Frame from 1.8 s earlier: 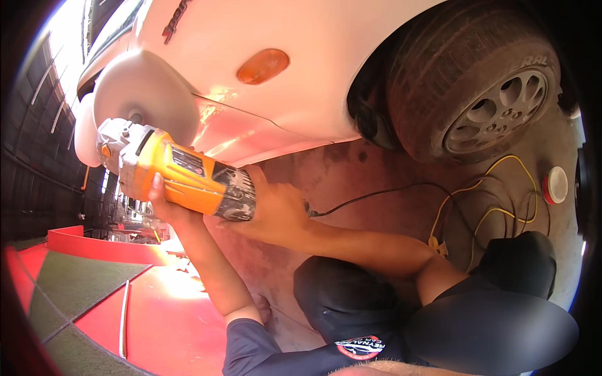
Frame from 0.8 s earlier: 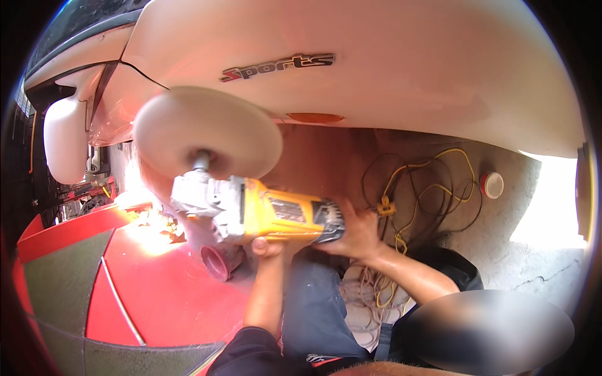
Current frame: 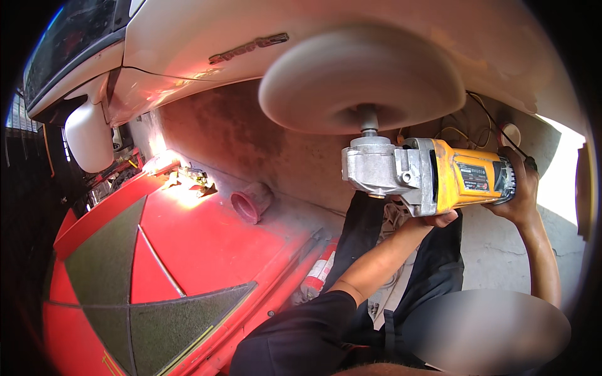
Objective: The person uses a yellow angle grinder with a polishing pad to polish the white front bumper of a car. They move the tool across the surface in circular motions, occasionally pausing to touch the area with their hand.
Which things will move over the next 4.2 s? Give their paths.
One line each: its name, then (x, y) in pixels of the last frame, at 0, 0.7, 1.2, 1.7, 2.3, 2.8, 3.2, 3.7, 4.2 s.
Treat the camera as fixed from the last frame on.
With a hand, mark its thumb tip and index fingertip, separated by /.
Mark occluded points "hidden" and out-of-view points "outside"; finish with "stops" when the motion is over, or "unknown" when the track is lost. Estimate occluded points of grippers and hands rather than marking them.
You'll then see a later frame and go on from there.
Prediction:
yellow angle grinder with polishing pad: (438, 175) (248, 161) (176, 163) (440, 214) (264, 179) (243, 189) (177, 157) (513, 234) (539, 202)
left hand: (437, 220)/(438, 174) (256, 186)/(268, 138) (170, 187)/(198, 130) (474, 280)/(471, 214) (256, 227)/(282, 150) (222, 227)/(252, 154) (165, 185)/(223, 125) (536, 292)/(537, 241) (543, 270)/(542, 194)
right hand: (480, 193)/(501, 147) (324, 194)/(337, 145) (275, 234)/(300, 172) (443, 295)/(490, 247) (337, 300)/(398, 229) (312, 299)/(365, 224) (307, 287)/(363, 200) (473, 314)/(513, 267) (463, 238)/(475, 223)

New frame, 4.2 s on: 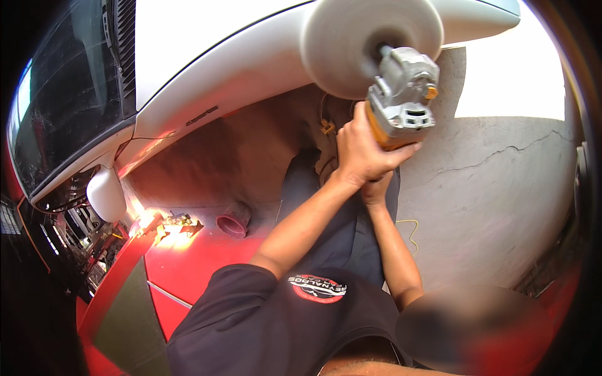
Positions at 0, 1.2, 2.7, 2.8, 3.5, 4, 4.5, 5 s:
yellow angle grinder with polishing pad: (397, 113) (486, 82) (447, 36) (445, 36) (216, 165) (213, 154) (339, 105) (285, 138)
left hand: (414, 148)/(380, 108) (508, 105)/(477, 76) (467, 62)/(443, 44) (465, 60)/(435, 43) (227, 174)/(222, 163) (226, 158)/(216, 142) (354, 122)/(333, 103) (302, 146)/(284, 135)
right hand: (360, 162)/(368, 151) (459, 126)/(464, 111) (417, 98)/(420, 90) (418, 95)/(419, 89) (230, 192)/(242, 170) (234, 175)/(245, 152) (321, 141)/(331, 115) (290, 157)/(298, 138)

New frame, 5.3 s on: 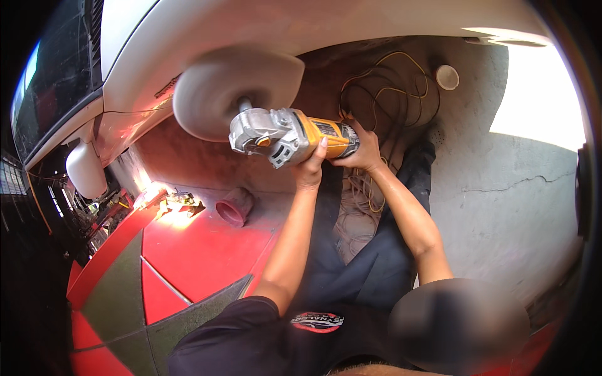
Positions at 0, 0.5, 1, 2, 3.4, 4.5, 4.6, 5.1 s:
yellow angle grinder with polishing pad: (303, 135) (236, 173) (323, 225) (419, 268) (392, 357) (365, 304) (351, 308) (395, 257)
left hand: (324, 140)/(303, 124) (247, 175)/(244, 158) (337, 227)/(325, 209) (440, 285)/(423, 272) (427, 332)/(378, 330) (389, 276)/(354, 261) (387, 279)/(352, 263) (424, 251)/(387, 233)
right hand: (333, 159)/(343, 123) (293, 185)/(294, 153) (378, 239)/(378, 202) (468, 275)/(463, 258) unknown

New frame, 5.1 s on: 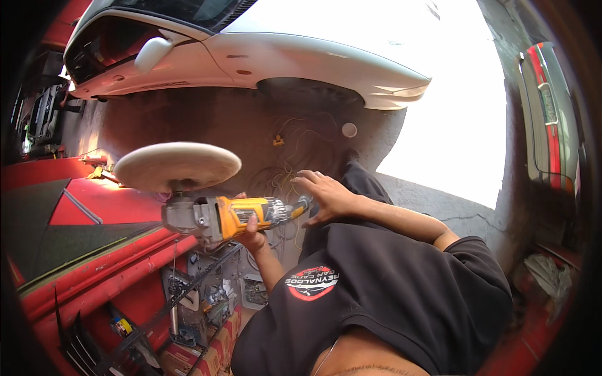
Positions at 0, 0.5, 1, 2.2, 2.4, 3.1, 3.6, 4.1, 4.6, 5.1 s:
yellow angle grinder with polishing pad: (226, 217) (232, 166) (188, 140) (179, 143) (174, 144) (165, 153) (169, 147) stops
left hand: (252, 217)/(224, 197) (255, 173)/(218, 156) (221, 149)/(191, 134) (186, 146)/(187, 141) (184, 148)/(184, 138) (170, 158)/(167, 138) (176, 152)/(173, 132) (175, 147)/(170, 130) stops
right hand: (308, 223)/(296, 183) (274, 192)/(259, 172) (252, 172)/(239, 159) (245, 176)/(242, 147) (322, 149)/(337, 139) (367, 150)/(383, 145) (359, 180)/(378, 181) (354, 190)/(370, 187) (355, 189)/(364, 178) (358, 198)/(368, 181)

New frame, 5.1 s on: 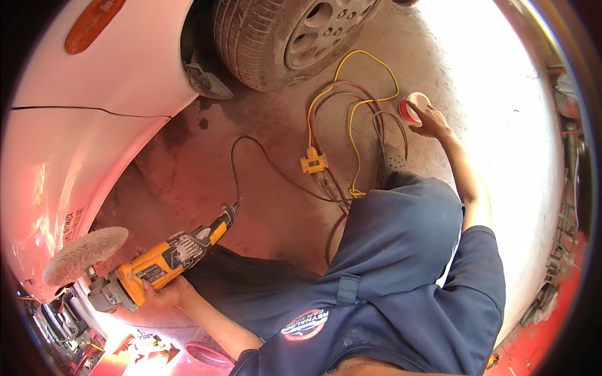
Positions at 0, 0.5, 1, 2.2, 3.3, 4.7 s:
yellow angle grinder with polishing pad: (132, 283) (139, 278) (150, 259) (156, 255) (154, 253) (166, 244)
left hand: (142, 281)/(131, 259) (150, 278)/(136, 256) (158, 261)/(142, 245) (168, 255)/(141, 248) (164, 255)/(140, 249) (182, 250)/(144, 235)
right hand: (414, 126)/(408, 98) (410, 111)/(410, 87) (221, 101)/(180, 104) (186, 126)/(142, 119) (232, 101)/(195, 104) (60, 264)/(35, 211)

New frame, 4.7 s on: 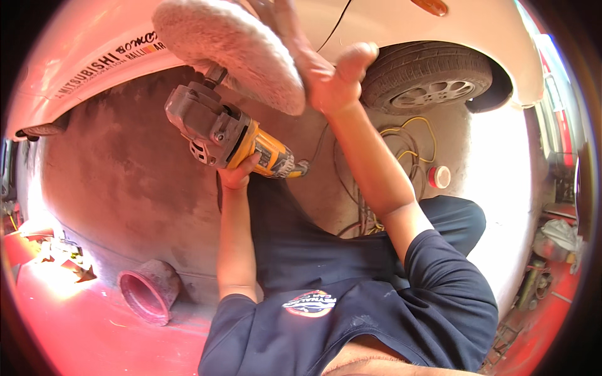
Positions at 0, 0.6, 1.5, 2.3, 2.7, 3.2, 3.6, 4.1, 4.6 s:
yellow angle grinder with polishing pad: (243, 142) (218, 131) (186, 124) (180, 131) (178, 135) (174, 142) (170, 145) stops
left hand: (256, 158)/(224, 118) (229, 142)/(209, 112) (197, 124)/(195, 109) (193, 126)/(190, 113) (187, 131)/(190, 116) (182, 140)/(185, 123) (181, 140)/(184, 123) (181, 139)/(184, 123) (179, 140)/(179, 123)
right hand: (387, 35)/outside (308, 208)/(272, 80) (274, 157)/(271, 121) (258, 157)/(264, 124) (253, 161)/(261, 129) (258, 157)/(263, 128) (255, 159)/(256, 130) (251, 158)/(258, 130) (250, 162)/(260, 135)

